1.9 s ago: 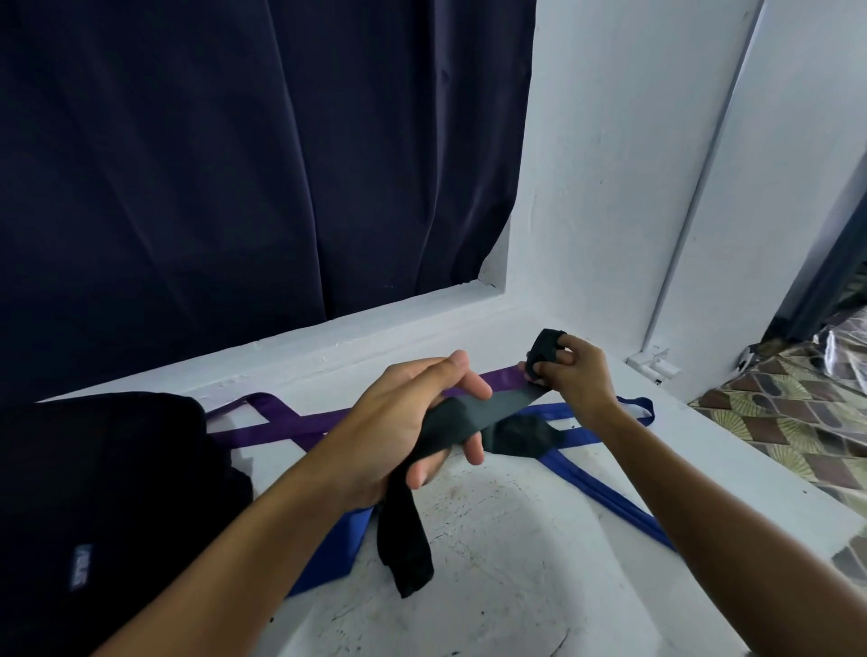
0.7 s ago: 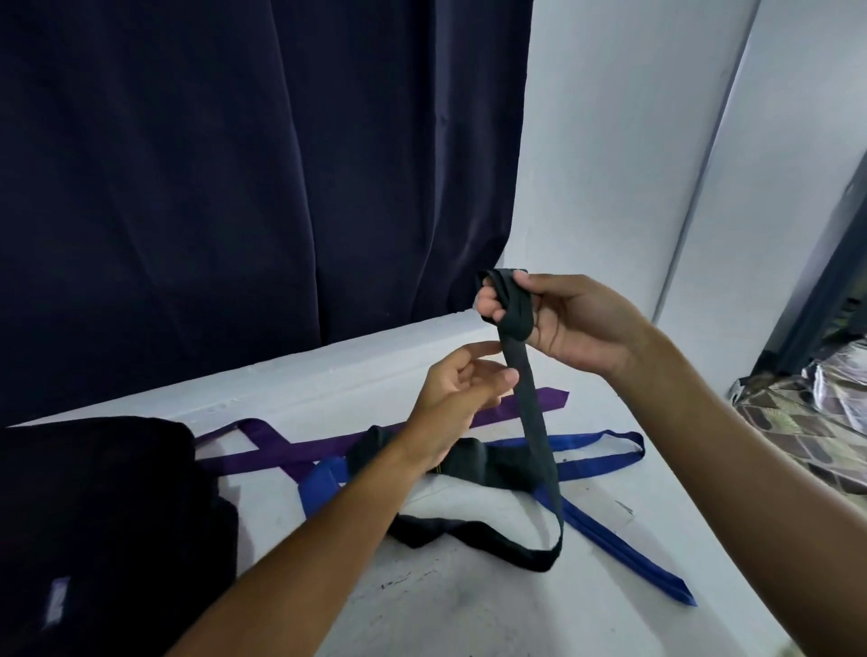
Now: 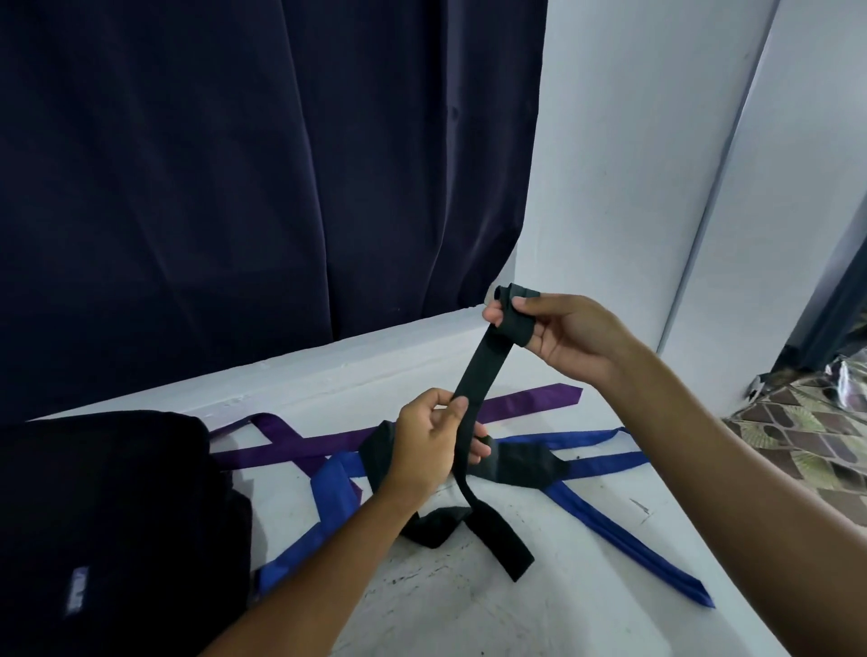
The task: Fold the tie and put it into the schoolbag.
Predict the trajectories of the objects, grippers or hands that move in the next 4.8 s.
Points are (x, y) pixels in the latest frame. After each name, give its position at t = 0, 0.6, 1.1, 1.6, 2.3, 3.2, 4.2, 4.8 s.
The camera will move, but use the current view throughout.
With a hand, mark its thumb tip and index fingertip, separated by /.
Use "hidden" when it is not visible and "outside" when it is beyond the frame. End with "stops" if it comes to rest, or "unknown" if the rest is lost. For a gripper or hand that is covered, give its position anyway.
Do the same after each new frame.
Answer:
dark green tie with crest: (481, 373) (437, 380) (471, 393) (426, 398) (448, 289) (442, 360) (414, 400) (442, 397)
left hand: (458, 398)/(465, 415) (362, 352)/(370, 362) (453, 428)/(449, 398) (394, 414)/(379, 424) (391, 366)/(402, 362) (406, 398)/(423, 409) (344, 400)/(362, 400) (439, 454)/(439, 434)
right hand: (512, 308)/(492, 302) (458, 403)/(439, 411) (488, 341)/(482, 339) (480, 397)/(464, 411) (451, 264)/(425, 259) (480, 356)/(455, 352) (441, 413)/(421, 424) (483, 344)/(451, 328)

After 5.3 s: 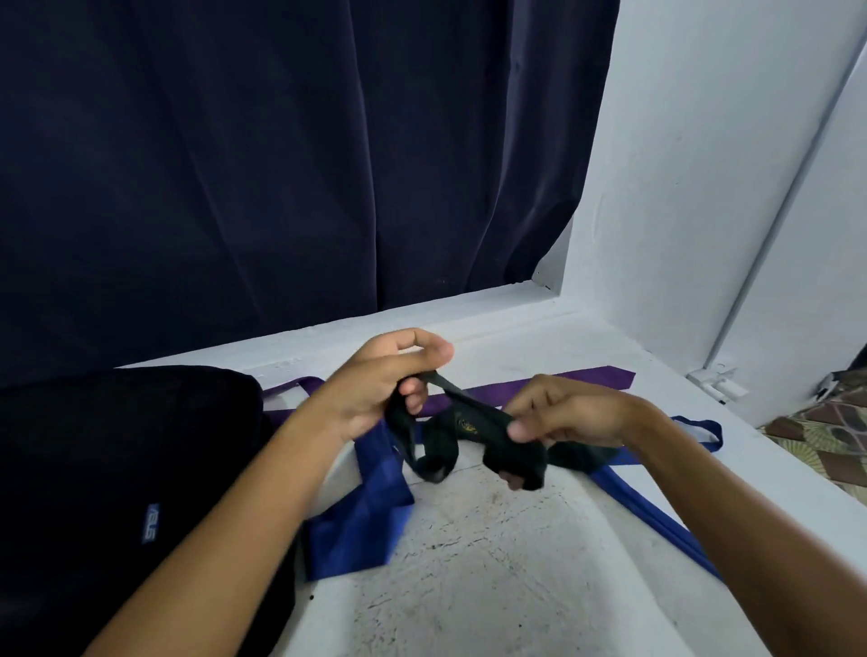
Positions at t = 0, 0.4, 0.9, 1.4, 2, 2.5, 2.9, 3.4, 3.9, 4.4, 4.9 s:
dark green tie with crest: (481, 423) (490, 338) (534, 244) (547, 297) (546, 232) (543, 268) (515, 307) (519, 330) (522, 352) (517, 371) (545, 275)
left hand: (460, 357)/(450, 355) (401, 402)/(384, 386) (346, 348)/(310, 328) (589, 271)/(569, 229) (548, 272)/(523, 229) (479, 224)/(481, 210) (502, 336)/(521, 347) (496, 356)/(519, 378) (497, 372)/(513, 406) (372, 417)/(378, 384) (363, 238)/(359, 212)
right hand: (492, 423)/(488, 453) (592, 323)/(563, 341) (823, 133)/(794, 143) (615, 152)/(585, 177) (620, 205)/(584, 216) (582, 284)/(567, 320) (570, 233)/(528, 229) (560, 231)/(526, 249) (539, 265)/(537, 307) (618, 381)/(604, 387) (701, 311)/(688, 322)

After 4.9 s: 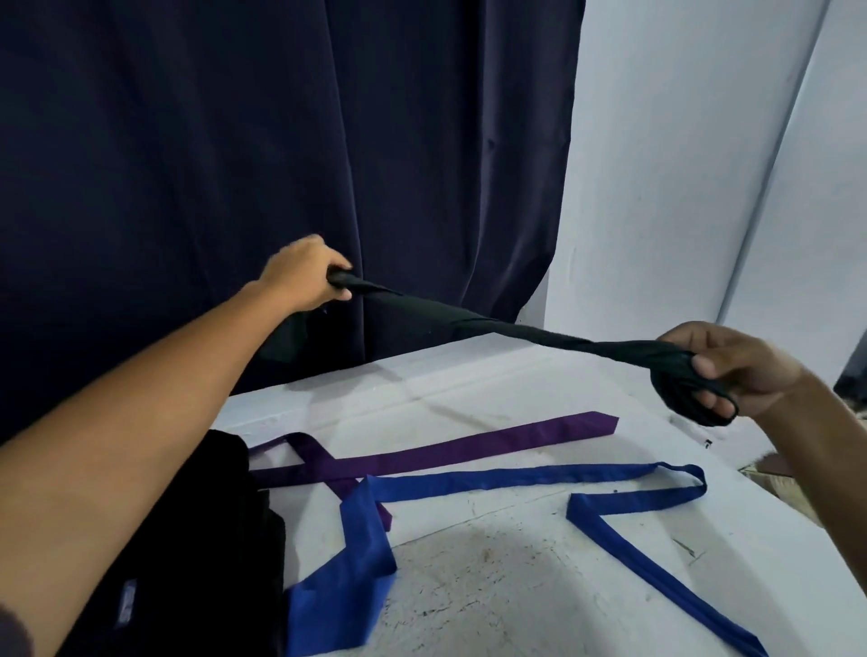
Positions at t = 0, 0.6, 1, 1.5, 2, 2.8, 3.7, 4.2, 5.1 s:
dark green tie with crest: (522, 332) (657, 309) (649, 305) (600, 278) (579, 298) (512, 487) (550, 458) (575, 439) (557, 495)
left hand: (351, 297)/(347, 273) (429, 343)/(460, 348) (493, 334)/(520, 311) (617, 328)/(586, 330) (519, 361)/(517, 295) (505, 494)/(489, 445) (503, 505)/(510, 499) (472, 413)/(464, 364) (539, 452)/(546, 452)
right hand: (662, 367)/(652, 378) (786, 245)/(739, 254) (786, 230)/(730, 232) (672, 206)/(665, 217) (655, 201)/(641, 211) (517, 454)/(486, 461) (633, 444)/(598, 439) (667, 443)/(622, 435) (615, 427)/(563, 524)

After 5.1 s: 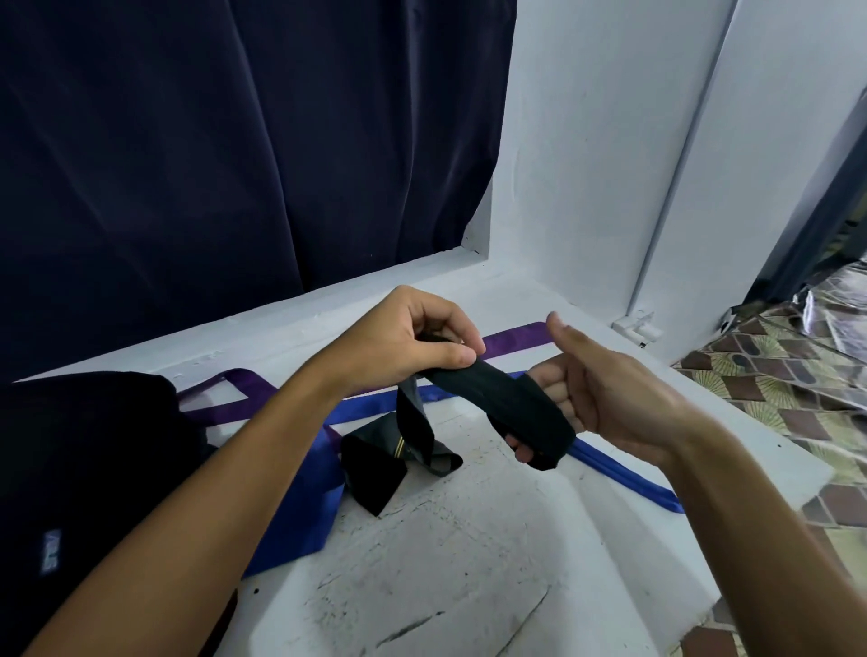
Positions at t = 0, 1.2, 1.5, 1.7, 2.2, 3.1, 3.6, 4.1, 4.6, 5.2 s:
dark green tie with crest: (490, 393) (483, 327) (451, 361) (434, 374) (460, 347) (496, 236) (473, 226) (464, 311) (454, 401) (472, 343)
left hand: (473, 355)/(480, 353) (472, 370)/(493, 388) (435, 346)/(446, 366) (421, 364)/(413, 343) (396, 421)/(408, 398) (455, 259)/(448, 229) (469, 261)/(471, 270) (447, 303)/(436, 247) (395, 396)/(424, 366) (440, 399)/(446, 328)
right hand: (545, 319)/(497, 420) (499, 258)/(481, 247) (481, 275)/(479, 332) (459, 371)/(477, 389) (505, 335)/(509, 366) (514, 75)/(487, 106) (520, 103)/(481, 120) (487, 161)/(485, 233) (478, 434)/(469, 420) (454, 283)/(446, 309)

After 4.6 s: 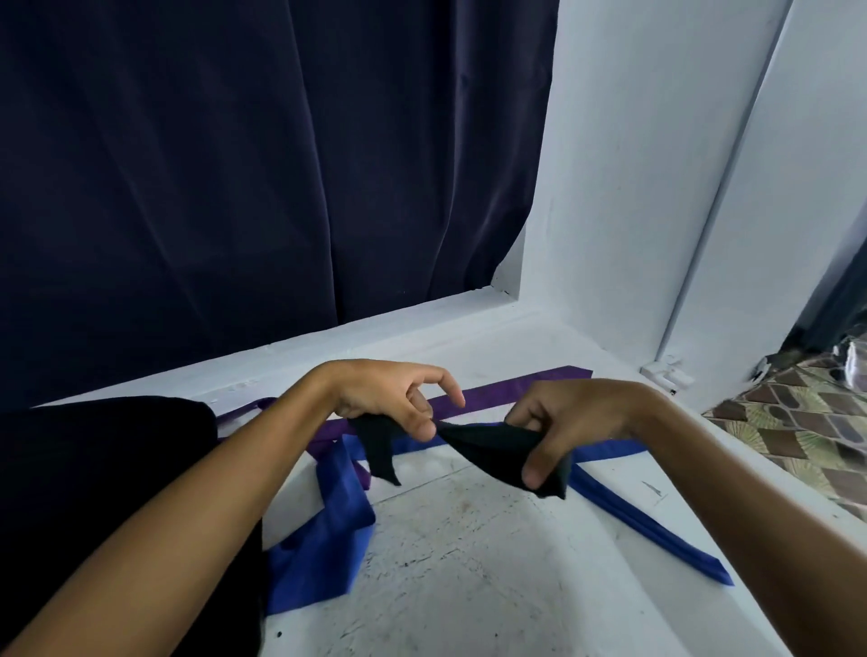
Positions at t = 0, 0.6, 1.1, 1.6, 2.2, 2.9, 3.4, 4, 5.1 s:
dark green tie with crest: (494, 450) (516, 393) (487, 395) (469, 401) (482, 411) (469, 450) (468, 462) (458, 454) (444, 440)
left hand: (440, 444)/(462, 410) (479, 446)/(484, 373) (442, 380)/(450, 363) (428, 399)/(430, 395) (483, 429)/(476, 382) (445, 377)/(453, 371) (475, 412)/(467, 428) (483, 449)/(480, 426) (470, 431)/(467, 414)
right hand: (519, 487)/(509, 470) (500, 332)/(492, 358) (488, 377)/(460, 393) (474, 389)/(435, 388) (506, 327)/(481, 359) (466, 439)/(452, 439) (471, 434)/(456, 445) (491, 371)/(433, 430) (503, 369)/(451, 401)

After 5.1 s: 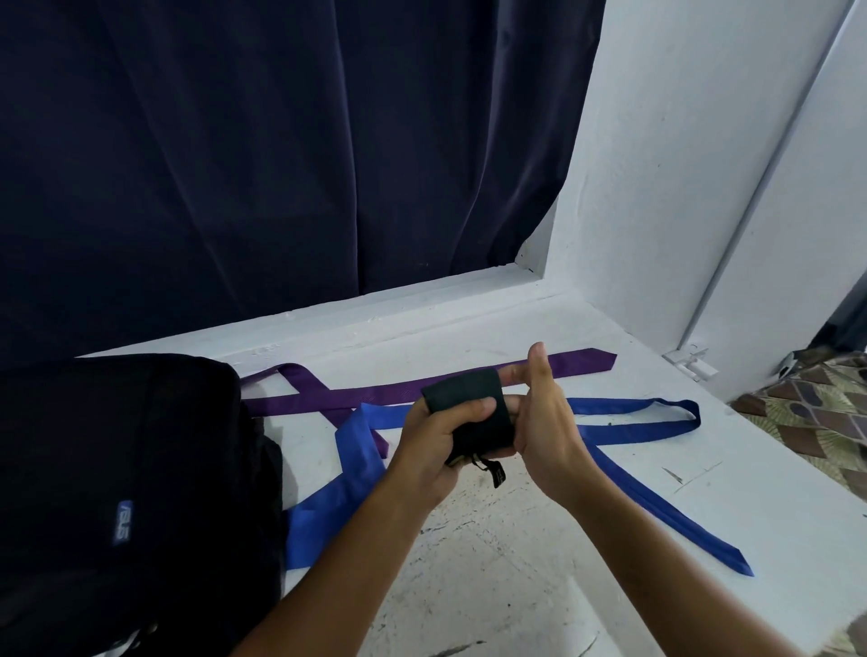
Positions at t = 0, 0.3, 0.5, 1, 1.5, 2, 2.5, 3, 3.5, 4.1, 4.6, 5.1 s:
dark green tie with crest: (469, 413) (462, 412) (460, 415) (460, 413) (457, 411) (439, 410) (439, 416) (421, 424) (274, 448) outside outside outside
black schoolbag: (138, 501) (138, 501) (138, 501) (138, 501) (138, 501) (138, 501) (138, 501) (138, 501) (138, 501) (138, 501) outside outside
left hand: (496, 406)/(491, 389) (493, 408)/(480, 384) (488, 410)/(476, 389) (491, 406)/(482, 386) (485, 401)/(476, 383) (457, 396)/(456, 384) (466, 407)/(456, 392) (440, 411)/(434, 396) (265, 416)/(283, 410) outside outside outside
right hand: (534, 344)/(478, 374) (521, 340)/(486, 346) (522, 338)/(485, 351) (535, 362)/(520, 352) (517, 365)/(516, 342) (522, 387)/(517, 368) (502, 395)/(487, 375) (468, 394)/(464, 392) (292, 457)/(299, 420) (2, 566)/outside outside outside

